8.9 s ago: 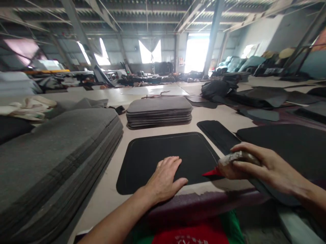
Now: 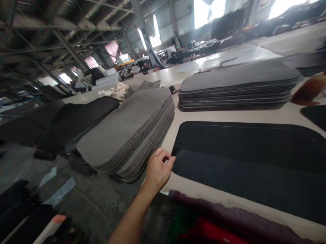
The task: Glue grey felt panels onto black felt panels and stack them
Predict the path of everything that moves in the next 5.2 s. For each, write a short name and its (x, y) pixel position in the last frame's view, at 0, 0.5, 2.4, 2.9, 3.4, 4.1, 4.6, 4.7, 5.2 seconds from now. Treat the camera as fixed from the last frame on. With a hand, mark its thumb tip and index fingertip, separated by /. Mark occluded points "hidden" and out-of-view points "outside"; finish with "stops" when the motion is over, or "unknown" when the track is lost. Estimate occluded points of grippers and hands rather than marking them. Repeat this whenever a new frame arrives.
glue bottle with red nozzle: (311, 90) (311, 90) hidden hidden (315, 130) (212, 156) (203, 156) (202, 156) (192, 158)
narrow black felt strip: (239, 180) (251, 180) hidden hidden (234, 181) stops
left hand: (173, 157)/(171, 161) (226, 192)/(222, 163) unknown

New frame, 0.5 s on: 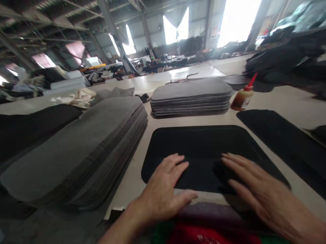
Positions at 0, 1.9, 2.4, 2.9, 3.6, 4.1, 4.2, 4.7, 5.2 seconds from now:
glue bottle with red nozzle: (242, 98) hidden hidden (235, 131) (172, 162) (166, 163) (165, 164) (156, 167) (157, 163)
narrow black felt strip: (209, 176) hidden hidden (200, 180) stops

